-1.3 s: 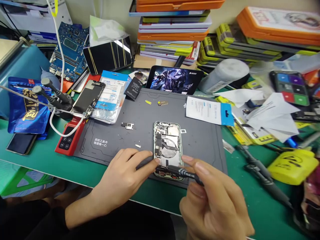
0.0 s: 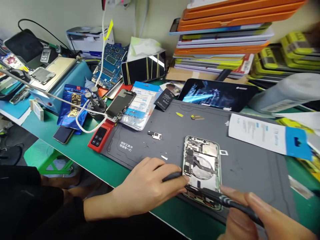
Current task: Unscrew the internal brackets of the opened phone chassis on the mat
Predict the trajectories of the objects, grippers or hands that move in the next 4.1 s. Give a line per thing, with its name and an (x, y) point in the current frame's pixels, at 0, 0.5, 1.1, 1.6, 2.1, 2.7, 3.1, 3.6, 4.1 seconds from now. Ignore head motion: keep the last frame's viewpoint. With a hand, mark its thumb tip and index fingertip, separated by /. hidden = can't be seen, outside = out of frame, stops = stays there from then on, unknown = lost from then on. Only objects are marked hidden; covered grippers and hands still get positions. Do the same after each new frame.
dark gray precision screwdriver: (231, 196) (235, 196) (235, 198) (233, 186) (231, 186) (237, 190) (231, 195) (230, 196) outside
left hand: (185, 189)/(187, 179) (172, 176)/(161, 192) (175, 175)/(171, 182) (173, 171)/(170, 177) (173, 170)/(170, 176) (173, 171)/(170, 177) (173, 173)/(170, 180) (174, 176)/(161, 189) (172, 173)/(168, 182)

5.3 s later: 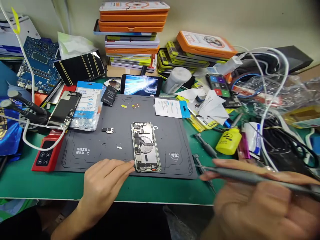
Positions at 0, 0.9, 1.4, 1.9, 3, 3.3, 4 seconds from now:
left hand: (128, 168)/(134, 166) (134, 180)/(141, 172) (136, 182)/(142, 174) (135, 180)/(144, 175) (135, 185)/(144, 177) (135, 183)/(144, 176) (121, 175)/(117, 196)

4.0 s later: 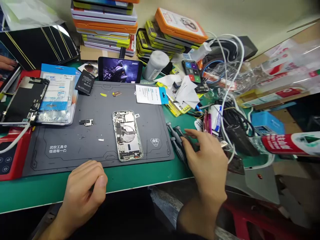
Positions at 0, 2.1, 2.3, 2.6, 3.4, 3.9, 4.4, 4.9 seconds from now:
dark gray precision screwdriver: (179, 151) hidden hidden hidden (156, 151) (151, 151) (149, 151) (147, 152)
left hand: (102, 171)/(98, 193) (100, 171)/(96, 191) (101, 171)/(97, 191) (94, 168)/(106, 172) (121, 169)/(129, 161) (125, 172)/(132, 163) (124, 174)/(133, 162) (126, 176)/(133, 165)

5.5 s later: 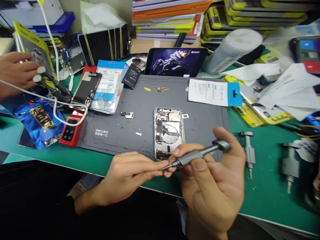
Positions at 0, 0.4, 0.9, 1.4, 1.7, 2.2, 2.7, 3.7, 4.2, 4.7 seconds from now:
dark gray precision screwdriver: (196, 155) (198, 155) (193, 139) (178, 137) (177, 137) (175, 139) (173, 138) (173, 138) (173, 136) (172, 139)
left hand: (162, 174)/(172, 165) (164, 175)/(172, 165) (159, 166)/(161, 170) (160, 168)/(161, 172) (159, 167)/(160, 172) (160, 168)/(160, 172) (159, 168)/(160, 171) (137, 133)/(137, 130) (135, 140)/(138, 136) (134, 142)/(135, 142)
right hand: (193, 156)/(216, 130) (202, 154)/(218, 128) (170, 142)/(221, 126) (164, 141)/(192, 126) (163, 142)/(190, 128) (161, 144)/(185, 129) (170, 145)/(187, 130) (176, 145)/(186, 130) (177, 142)/(173, 130) (169, 144)/(190, 127)

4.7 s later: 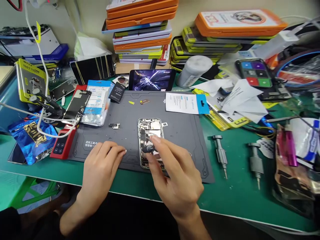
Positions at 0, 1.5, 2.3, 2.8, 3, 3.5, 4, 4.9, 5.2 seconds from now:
dark gray precision screwdriver: (149, 148) (171, 147) (135, 152) (169, 154) (167, 155) (162, 154) (159, 155) stops
left hand: (123, 152)/(124, 152) (121, 153)/(125, 158) (102, 160)/(103, 180) (134, 164)/(139, 148) (135, 165)/(141, 160) (134, 168)/(138, 167) (133, 169)/(138, 168) (135, 171)/(138, 172) (135, 170)/(138, 171)
right hand: (151, 153)/(155, 137) (171, 158)/(185, 156) (139, 161)/(134, 156) (179, 151)/(188, 133) (164, 152)/(181, 131) (160, 153)/(174, 132) (159, 153)/(170, 133) (159, 152)/(168, 132) (159, 152)/(167, 132)

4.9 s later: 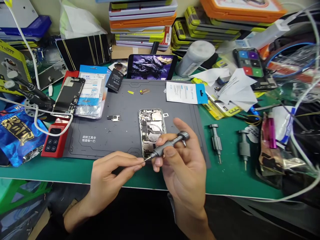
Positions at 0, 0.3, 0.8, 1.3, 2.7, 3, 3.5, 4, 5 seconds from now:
dark gray precision screwdriver: (166, 147) (166, 147) (166, 147) (164, 148) (173, 138) (172, 137) (167, 138) (164, 137) (165, 134)
left hand: (140, 165)/(144, 166) (140, 165)/(144, 165) (140, 165)/(144, 165) (143, 169)/(150, 161) (142, 156)/(145, 144) (142, 154)/(145, 143) stops
right hand: (167, 144)/(173, 123) (166, 144)/(172, 123) (165, 144)/(172, 123) (167, 142)/(171, 122) (161, 140)/(190, 121) (160, 141)/(186, 125) (157, 144)/(182, 130) (169, 142)/(180, 128) (160, 142)/(175, 121)

